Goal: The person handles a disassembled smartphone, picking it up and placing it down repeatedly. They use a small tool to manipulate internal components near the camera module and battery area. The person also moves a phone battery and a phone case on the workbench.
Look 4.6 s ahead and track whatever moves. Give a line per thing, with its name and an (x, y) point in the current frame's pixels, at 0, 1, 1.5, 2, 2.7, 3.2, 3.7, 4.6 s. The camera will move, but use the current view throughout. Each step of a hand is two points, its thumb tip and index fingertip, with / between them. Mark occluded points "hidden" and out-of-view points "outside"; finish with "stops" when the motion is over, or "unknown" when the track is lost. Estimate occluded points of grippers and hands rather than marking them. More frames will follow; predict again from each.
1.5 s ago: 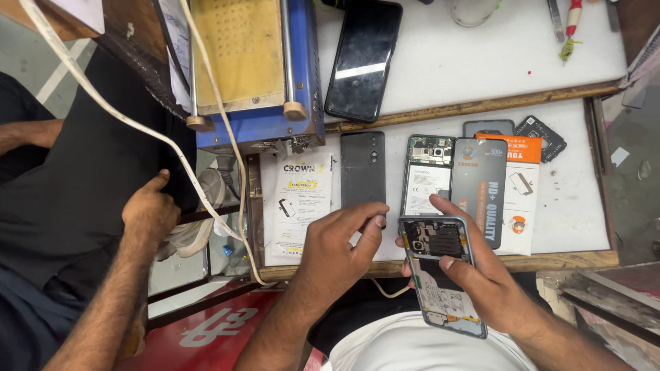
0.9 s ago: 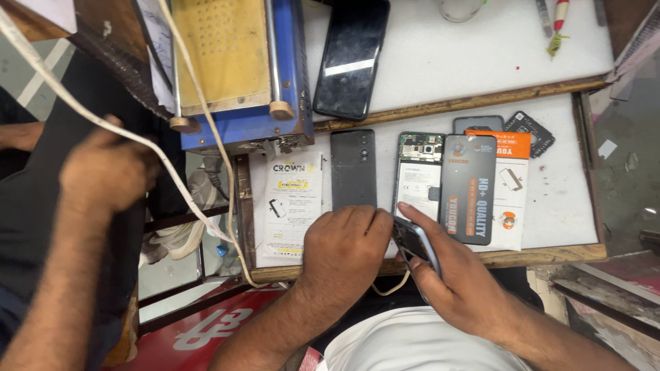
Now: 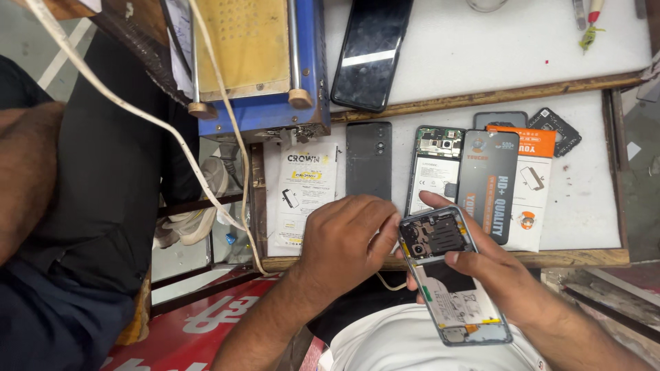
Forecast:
light blue smartphone with back removed: (455, 275) (442, 277) (458, 266) (450, 263) (465, 257) (428, 237) (399, 244) (386, 229)
left hand: (394, 220)/(390, 214) (396, 234)/(389, 235) (387, 227)/(390, 220) (417, 223)/(417, 209) (419, 248)/(424, 206) (291, 157)/(279, 150) (283, 165)/(274, 157) (408, 218)/(402, 211)
right hand: (450, 258)/(426, 203) (431, 262)/(414, 205) (468, 251)/(458, 188) (460, 258)/(473, 208) (474, 252)/(489, 189) (447, 216)/(414, 201) (424, 239)/(419, 216) (410, 242)/(410, 224)

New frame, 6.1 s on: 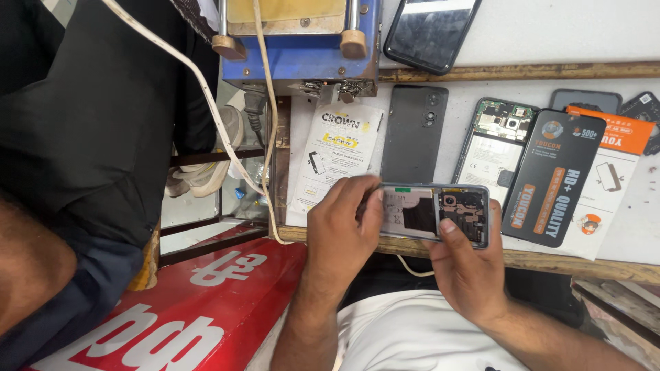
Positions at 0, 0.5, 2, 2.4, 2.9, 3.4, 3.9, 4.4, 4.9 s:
light blue smartphone with back removed: (425, 213) (486, 231) (471, 215) (477, 214) (517, 215) (519, 229) (536, 239) (518, 243) (534, 242)
left hand: (374, 193)/(374, 181) (421, 209)/(418, 189) (443, 199)/(433, 200) (442, 206)/(428, 204) (405, 219)/(392, 223) outside (466, 239)/(470, 218) (459, 240)/(462, 221) (467, 240)/(471, 228)
right hand: (451, 223)/(460, 202) (517, 235)/(516, 211) (481, 228)/(494, 214) (488, 226)/(498, 211) (556, 207)/(548, 183) (561, 215)/(551, 197) (547, 222)/(540, 201) (542, 222)/(537, 165) (560, 219)/(547, 166)

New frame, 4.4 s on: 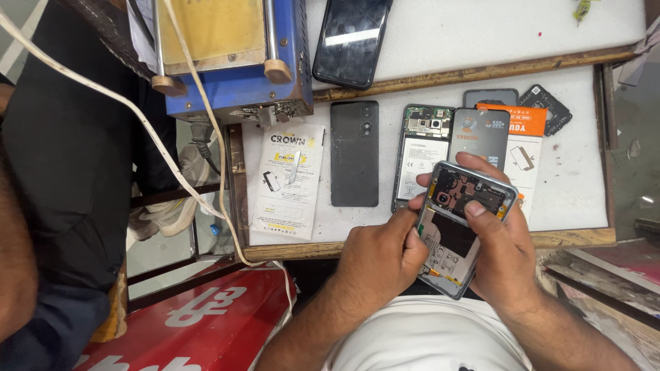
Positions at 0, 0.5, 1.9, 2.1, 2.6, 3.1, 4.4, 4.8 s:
light blue smartphone with back removed: (460, 229) (471, 226) (475, 220) (469, 222) (471, 220) (476, 214) (494, 210) (502, 209)
left hand: (413, 235)/(413, 218) (418, 234)/(420, 223) (418, 237)/(428, 213) (419, 223)/(418, 220) (417, 227)/(419, 213) (417, 230)/(425, 207) (401, 225)/(397, 227) (400, 234)/(392, 241)
right hand: (470, 206)/(461, 157) (483, 200)/(469, 157) (490, 197)/(477, 154) (482, 201)/(470, 158) (484, 196)/(470, 155) (492, 192)/(482, 149) (522, 177)/(506, 132) (535, 172)/(516, 128)

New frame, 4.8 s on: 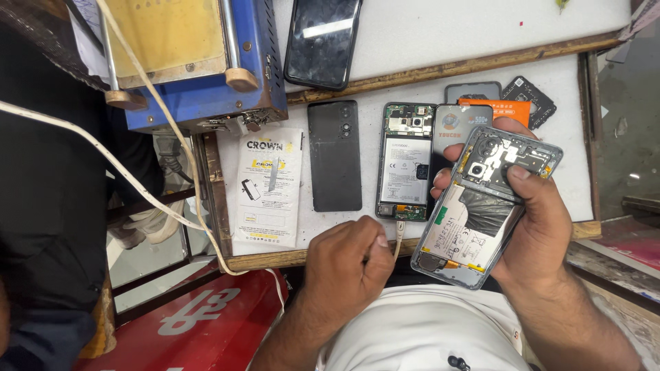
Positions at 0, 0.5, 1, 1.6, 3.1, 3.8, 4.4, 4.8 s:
light blue smartphone with back removed: (487, 207) (491, 210) (484, 206) (488, 207) (500, 206) (508, 207) (493, 206) (411, 211)
left hand: (385, 236)/(377, 243) (408, 243)/(409, 225) (404, 242)/(406, 220) (408, 242)/(409, 223) (412, 240)/(412, 225) (416, 242)/(416, 226) (395, 227)/(400, 209) (410, 232)/(418, 216)
right hand: (518, 170)/(499, 122) (519, 185)/(509, 129) (513, 180)/(500, 131) (515, 185)/(508, 133) (529, 184)/(522, 132) (538, 185)/(533, 137) (530, 173)/(516, 122) (465, 196)/(443, 150)

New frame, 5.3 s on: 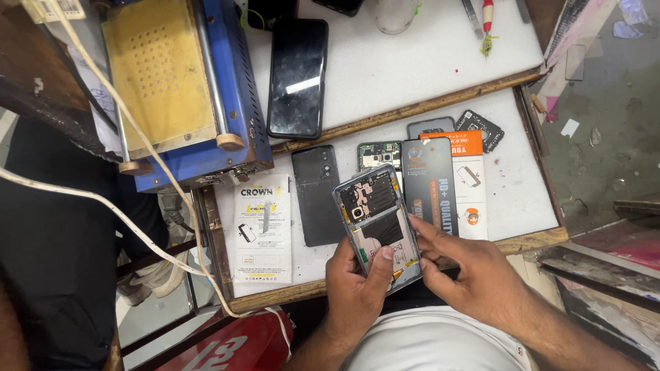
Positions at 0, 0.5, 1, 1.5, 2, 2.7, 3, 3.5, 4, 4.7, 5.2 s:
light blue smartphone with back removed: (378, 231) (389, 236) (399, 236) (405, 241) (402, 239) (363, 233) (276, 241) (285, 242) (294, 244) stops
left hand: (388, 250)/(389, 238) (397, 261)/(392, 247) (403, 263)/(395, 255) (408, 265)/(395, 247) (408, 264)/(397, 248) (367, 261)/(362, 250) (285, 261)/(282, 245) (291, 263)/(289, 246) (303, 263)/(302, 258) (306, 269)/(304, 249) (308, 268)/(306, 253)
right hand: (427, 268)/(412, 211) (422, 239)/(421, 222) (431, 217)/(427, 208) (430, 219)/(429, 209) (428, 219)/(427, 204) (450, 216)/(443, 200) (460, 224)/(455, 205) (391, 226)/(364, 193) (360, 260)/(349, 242) (389, 234)/(355, 200) (397, 188)/(343, 172)

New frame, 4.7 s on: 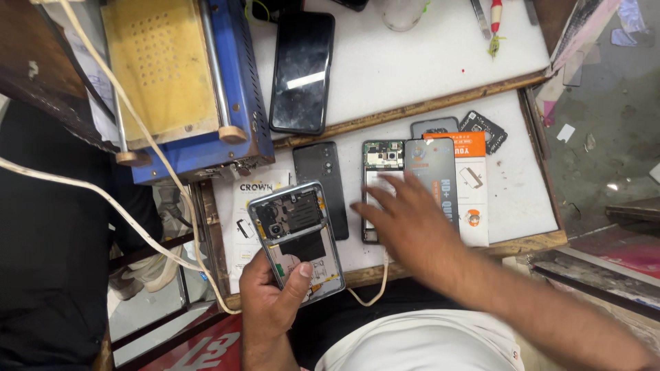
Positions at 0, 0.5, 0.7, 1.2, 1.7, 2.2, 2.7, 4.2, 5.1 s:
left hand: (305, 267)/(303, 247) (306, 266)/(305, 251) (311, 261)/(313, 238) (308, 259)/(306, 248) (310, 256)/(310, 239) (307, 262)/(306, 245) (317, 261)/(316, 248) (298, 268)/(294, 258) (300, 257)/(299, 243)
right hand: (388, 234)/(355, 199) (398, 187)/(344, 170) (401, 190)/(352, 173) (398, 188)/(356, 186) (400, 192)/(358, 172) (394, 189)/(361, 171) (401, 195)/(368, 181) outside (384, 267)/(381, 246)

